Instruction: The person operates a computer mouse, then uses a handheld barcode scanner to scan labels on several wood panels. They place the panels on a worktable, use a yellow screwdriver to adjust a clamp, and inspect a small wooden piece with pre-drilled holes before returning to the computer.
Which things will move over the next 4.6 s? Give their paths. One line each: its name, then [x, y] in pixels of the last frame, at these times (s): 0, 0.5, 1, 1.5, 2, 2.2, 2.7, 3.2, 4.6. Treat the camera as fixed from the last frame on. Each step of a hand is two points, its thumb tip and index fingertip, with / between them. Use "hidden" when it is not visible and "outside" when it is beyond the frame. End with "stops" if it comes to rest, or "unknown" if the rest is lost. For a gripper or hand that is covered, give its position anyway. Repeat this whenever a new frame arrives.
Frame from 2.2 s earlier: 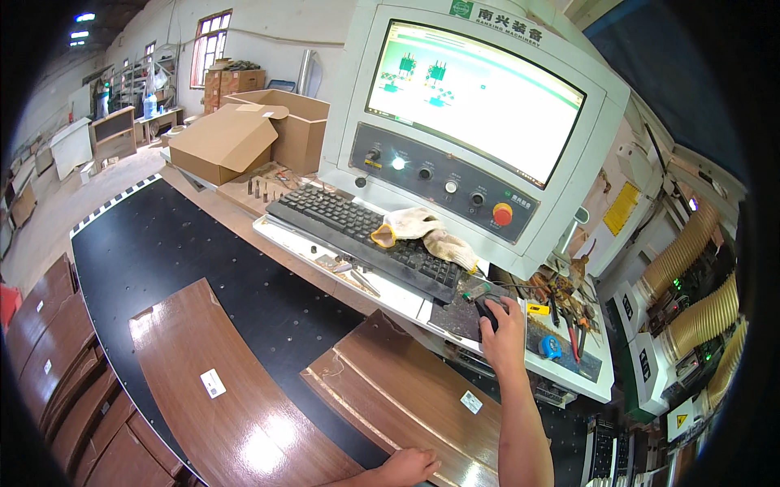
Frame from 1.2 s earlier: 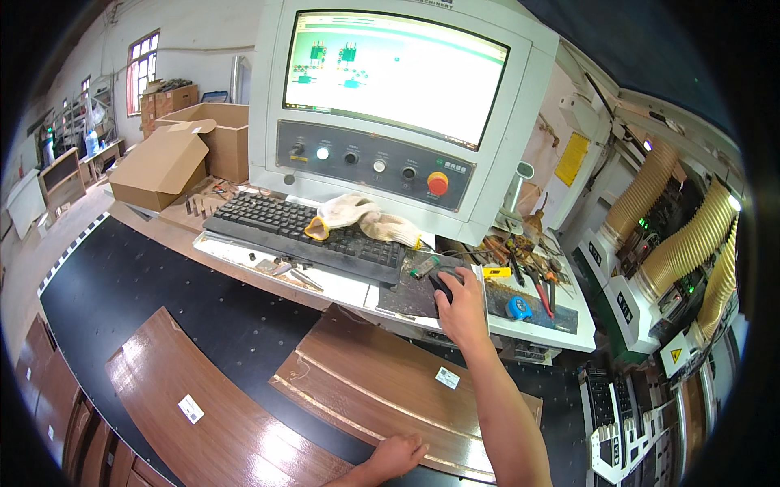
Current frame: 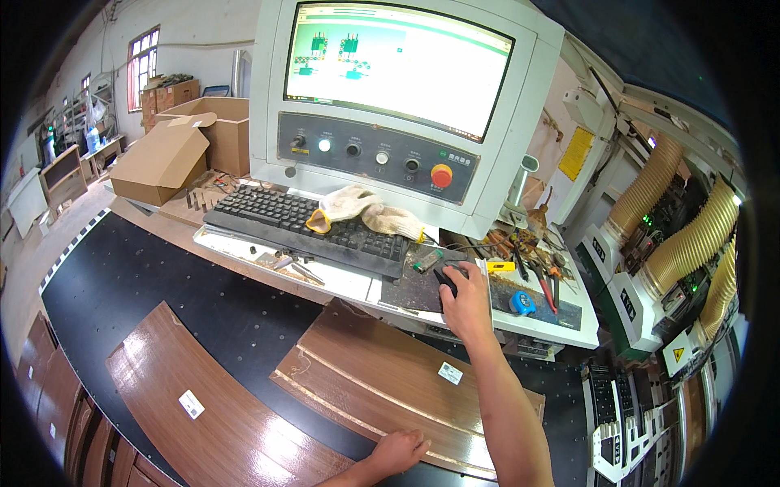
right hand: [445, 288]/[449, 271] [445, 289]/[449, 270] [375, 274]/[395, 230] [432, 280]/[445, 251] [447, 291]/[450, 269] stops

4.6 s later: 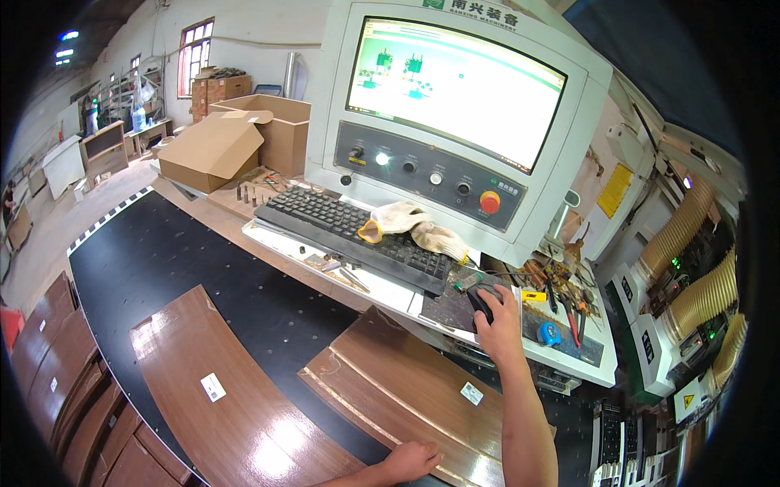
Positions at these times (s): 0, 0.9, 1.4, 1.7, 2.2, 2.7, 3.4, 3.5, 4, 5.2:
right hand: [480, 315]/[483, 293] [481, 314]/[484, 294] [481, 314]/[484, 294] [482, 314]/[484, 294] [482, 315]/[484, 295] [481, 314]/[484, 294] [411, 287]/[434, 244] [413, 286]/[437, 245] [480, 313]/[485, 292] [480, 314]/[484, 294]

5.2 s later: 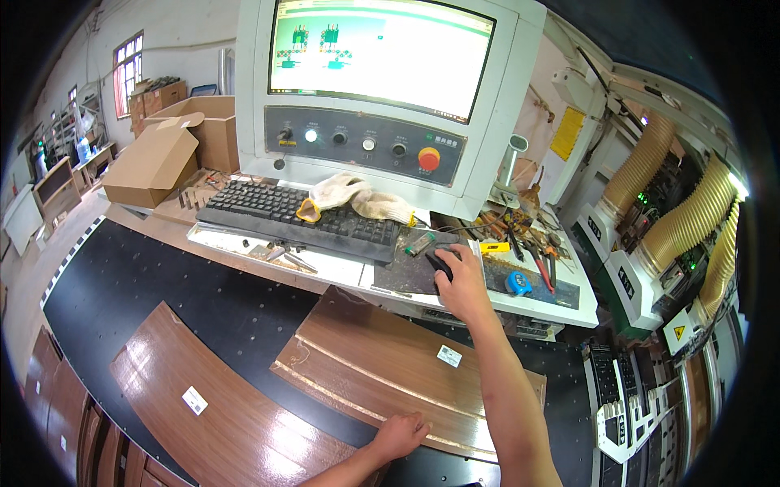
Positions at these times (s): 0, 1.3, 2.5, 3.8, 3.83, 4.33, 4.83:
left hand: [431, 425]/[415, 429] [431, 424]/[418, 428] [422, 432]/[411, 435] [412, 433]/[401, 435] [412, 433]/[401, 435] [402, 433]/[394, 434] [405, 432]/[399, 430]

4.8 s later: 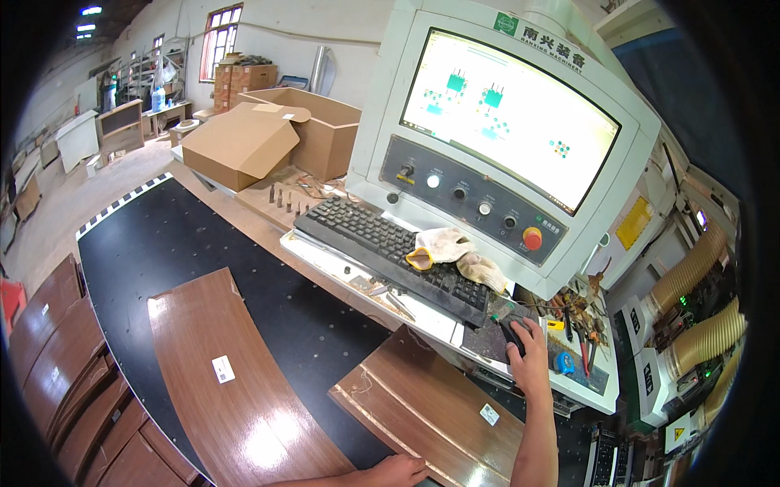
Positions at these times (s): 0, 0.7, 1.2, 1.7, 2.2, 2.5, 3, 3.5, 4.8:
brown wood panel with two pale grooves: [441, 410] [441, 410] [441, 410] [438, 416] [477, 435] [488, 440] stops
left hand: [432, 473]/[425, 469] [427, 473]/[414, 471] [425, 471]/[413, 469] [350, 386]/[334, 386] [390, 454]/[372, 457] [406, 470]/[391, 470] [400, 468]/[402, 464] [401, 472]/[386, 469] [402, 472]/[384, 470]

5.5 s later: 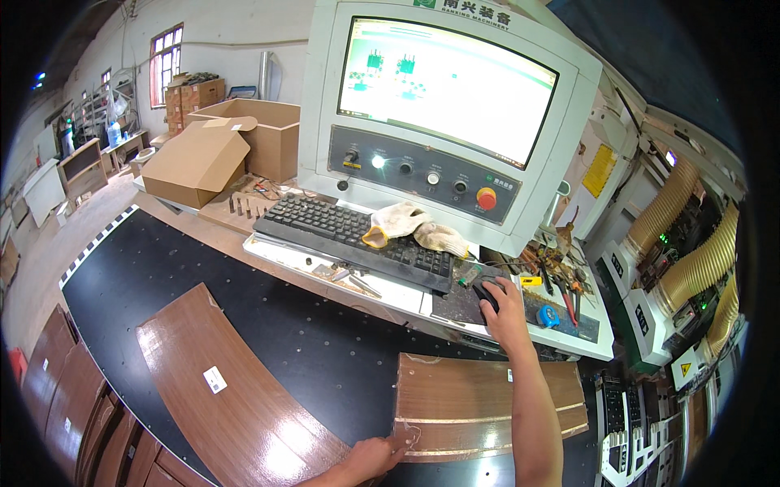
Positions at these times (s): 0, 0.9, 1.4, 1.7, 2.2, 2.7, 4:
left hand: [407, 451]/[393, 450] [407, 450]/[392, 450] [401, 447]/[395, 449] [405, 446]/[396, 449] [452, 317]/[447, 295] [452, 290]/[442, 279] [455, 290]/[444, 276]

